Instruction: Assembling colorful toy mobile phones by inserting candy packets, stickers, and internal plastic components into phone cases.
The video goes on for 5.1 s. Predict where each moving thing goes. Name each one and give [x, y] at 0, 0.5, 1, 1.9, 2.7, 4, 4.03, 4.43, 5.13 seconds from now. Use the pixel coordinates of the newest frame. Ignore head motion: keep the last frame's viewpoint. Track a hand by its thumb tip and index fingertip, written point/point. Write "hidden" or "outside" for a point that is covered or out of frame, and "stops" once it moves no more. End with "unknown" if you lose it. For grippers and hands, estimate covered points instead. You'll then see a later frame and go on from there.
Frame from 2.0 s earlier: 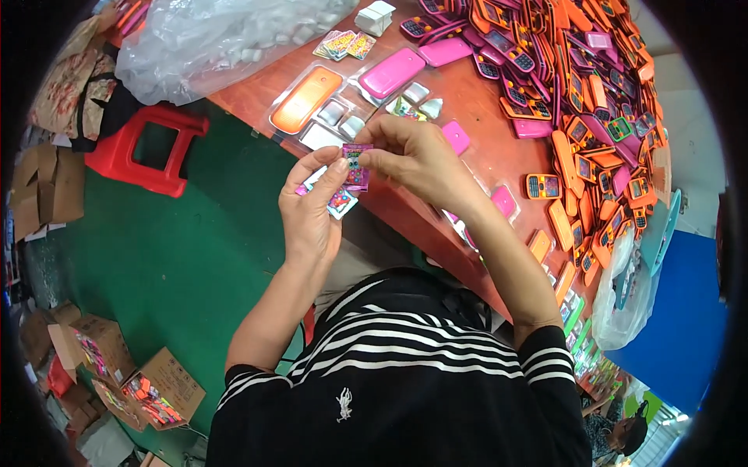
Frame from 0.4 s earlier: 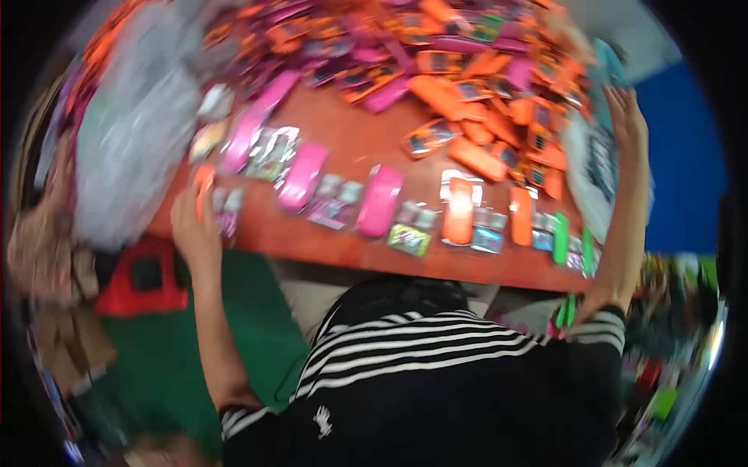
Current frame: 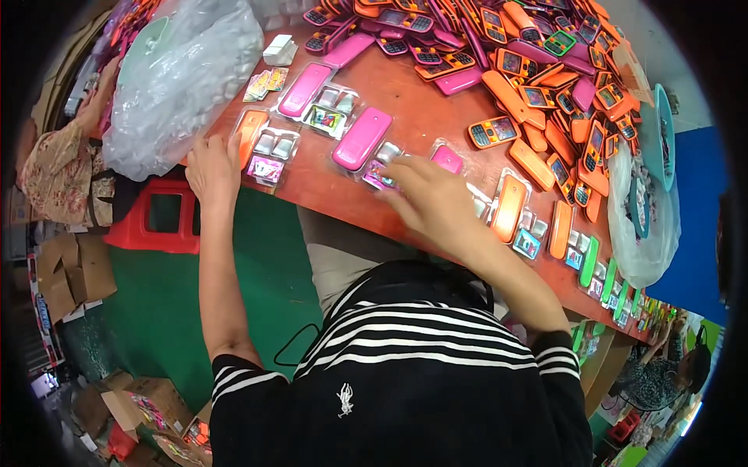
clear tray with orange toy phone and purple candy: [262, 147] [256, 177] [269, 202] hidden hidden [555, 365] [557, 365] [564, 363] hidden
clear tray with pink toy phone and green candy: [318, 100] [316, 95] [269, 163] [462, 182] [547, 318] [571, 369] [572, 372] [574, 370] [585, 371]
purple candy packet: [265, 169] [275, 184] [291, 207] hidden hidden hidden hidden hidden hidden
left hand: [231, 136]/[214, 136] [219, 182]/[222, 192] [216, 197]/[244, 183] [452, 174]/[457, 170] [550, 311]/[550, 291] [557, 337]/[554, 320] [555, 337]/[551, 321] [546, 329]/[542, 319] [531, 275]/[533, 262]
right hand: [385, 194]/[388, 174] [322, 128]/[324, 124] [303, 196]/[300, 187] [538, 256]/[529, 222] [553, 340]/[557, 328] [571, 383]/[575, 378] [573, 385]/[576, 381] [577, 380]/[579, 379] [590, 369]/[596, 372]

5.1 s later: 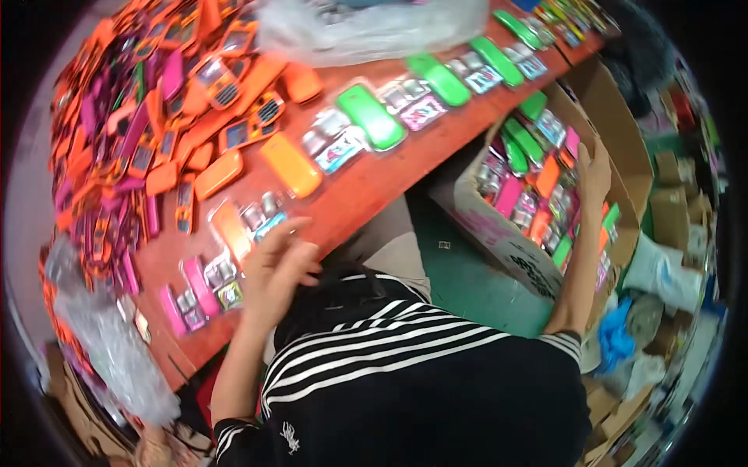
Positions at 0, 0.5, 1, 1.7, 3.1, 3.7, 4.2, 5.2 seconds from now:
clear tray with pink toy phone and purple candy: [181, 308] [185, 306] [192, 299] [240, 289] hidden [586, 200] hidden hidden
clear tray with orange toy phone and blue candy: [248, 225] [248, 225] [241, 227] [204, 294] [618, 201] [602, 194] [600, 190] [598, 186]
left hand: [299, 249]/[300, 226] [174, 311]/[172, 322] [177, 323]/[180, 330] [204, 312]/[211, 282] [451, 238]/[451, 207] [432, 230]/[431, 216] [424, 237]/[425, 223] [420, 239]/[422, 226]
right hand: [577, 144]/[589, 137] [290, 256]/[273, 244] [264, 242]/[260, 243] [243, 309]/[222, 307] [618, 215]/[618, 205] [604, 203]/[601, 199] [603, 197]/[601, 195] [600, 193]/[601, 196]

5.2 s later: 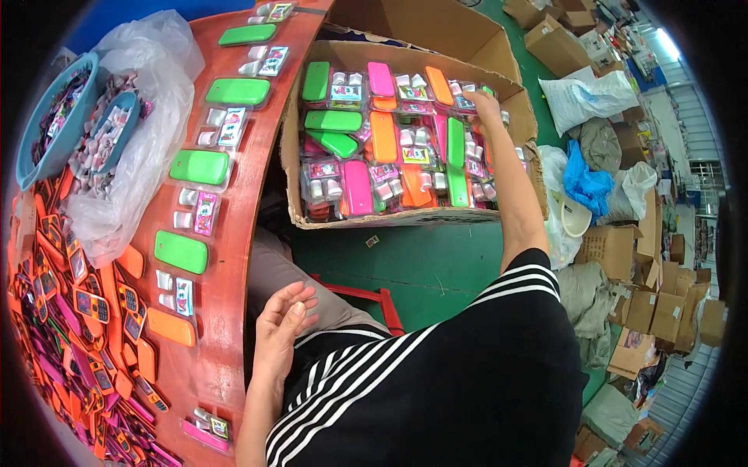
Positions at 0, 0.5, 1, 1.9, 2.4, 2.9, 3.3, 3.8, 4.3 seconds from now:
clear tray with pink toy phone and green candy: [207, 430] [207, 430] [207, 430] [215, 397] [218, 370] hidden hidden hidden hidden
clear tray with orange toy phone and blue candy: [173, 309] [173, 309] [173, 309] [194, 375] [213, 341] [424, 160] [505, 108] [488, 105] [491, 103]
left hand: [297, 304]/[298, 286] [295, 329]/[294, 303] [203, 448]/[201, 452] [193, 400]/[193, 374] [196, 369]/[190, 349] [359, 229]/[346, 202] [320, 272]/[322, 260] [328, 277]/[327, 265] [231, 291]/[233, 289]
right hand: [464, 92]/[468, 93] [459, 100]/[470, 97] [287, 197]/[267, 179] [236, 393]/[235, 390] [236, 327]/[228, 256] [456, 157]/[441, 139] [521, 115]/[516, 108] [502, 109]/[507, 102] [487, 76]/[487, 65]

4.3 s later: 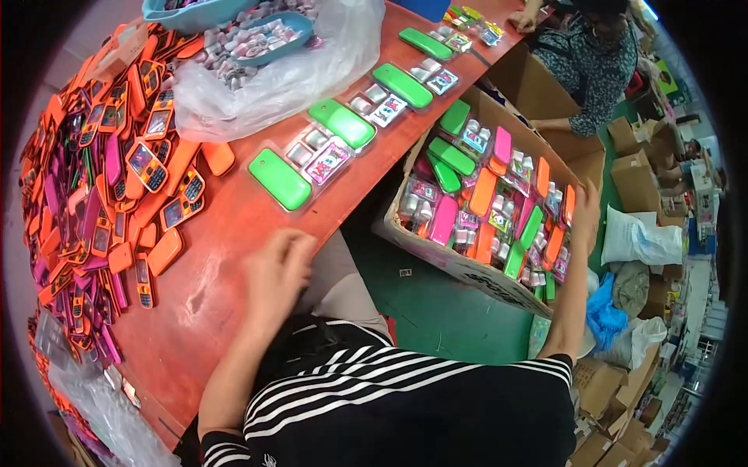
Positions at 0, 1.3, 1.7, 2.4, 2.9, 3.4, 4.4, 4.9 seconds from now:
clear tray with green toy phone and pink candy: [300, 167] [271, 246] [411, 247] [432, 214] hidden hidden hidden hidden
clear tray with green toy phone and blue candy: [359, 116] [286, 229] [418, 234] [437, 206] stops
clear tray with green toy phone and blue candy: [416, 82] [416, 82] [416, 82] [416, 82] [416, 82] [414, 91] [357, 170] [488, 221]
clear tray with green toy phone and green candy: [436, 42] [436, 42] [436, 42] [436, 42] [436, 42] [435, 47] [361, 153] [496, 213]
left hand: [307, 240]/[305, 239] [259, 226]/[256, 207] [388, 215]/[387, 203] [360, 224]/[368, 221] [386, 129]/[386, 142] [388, 93]/[386, 103] [355, 144]/[344, 132] [472, 211]/[454, 166]
right hand: [579, 188]/[584, 179] [307, 283]/[299, 259] [443, 236]/[440, 207] [450, 215]/[460, 207] [459, 205]/[488, 226] [463, 39]/[466, 47] [427, 144]/[426, 145] [512, 213]/[506, 199]

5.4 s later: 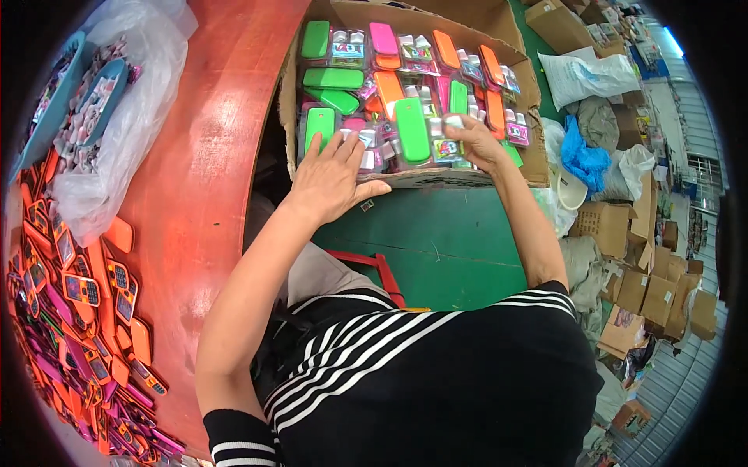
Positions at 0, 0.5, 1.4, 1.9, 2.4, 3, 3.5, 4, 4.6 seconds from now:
clear tray with green toy phone and green candy: [429, 132] [405, 136] [390, 140] [390, 140] [390, 140] hidden hidden hidden hidden
left hand: [385, 188]/[356, 139] [379, 186]/[351, 142] [377, 186]/[346, 162] [370, 191]/[348, 162] [368, 208]/[352, 180] [321, 292]/[303, 266] [176, 460]/[173, 456] [129, 463]/outside outside
right hand: [446, 128]/[438, 118] [418, 132]/[437, 136] [398, 118]/[400, 94] [387, 130]/[383, 114] [354, 161]/[355, 145] [380, 132]/[369, 129] [214, 275]/[201, 278] [216, 328]/[211, 332] [214, 323]/[211, 326]

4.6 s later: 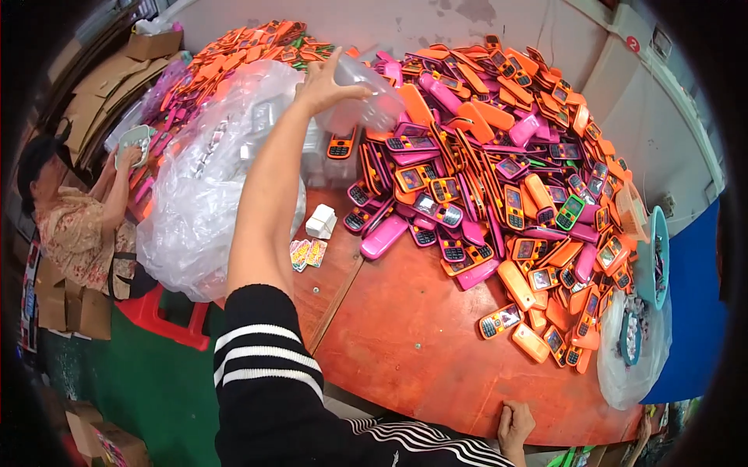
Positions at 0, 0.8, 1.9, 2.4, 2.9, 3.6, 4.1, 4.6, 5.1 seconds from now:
stack of clear plastic trays: [365, 93] [453, 438] [497, 437] [485, 422] [523, 403] [553, 394] [540, 401] [554, 388] [581, 418]
stack of clear plastic trays: hidden [453, 427] outside [393, 418] [344, 109] [407, 136] [407, 136] hidden hidden
left hand: [366, 97]/[336, 49] [407, 429]/[450, 367] [432, 432]/[440, 401] [349, 410]/[350, 347] [350, 126]/[337, 108] [522, 421]/[564, 347] [544, 380]/[539, 391] [545, 404]/[543, 374] [571, 437]/[576, 404]
right hand: [506, 407]/[506, 405] [540, 411]/[487, 357] [517, 430]/[491, 402] [523, 398]/[491, 384] [563, 376]/[544, 354] [582, 364]/[569, 362] [571, 405]/[577, 369] [558, 422]/[556, 413] [567, 446]/[568, 440]

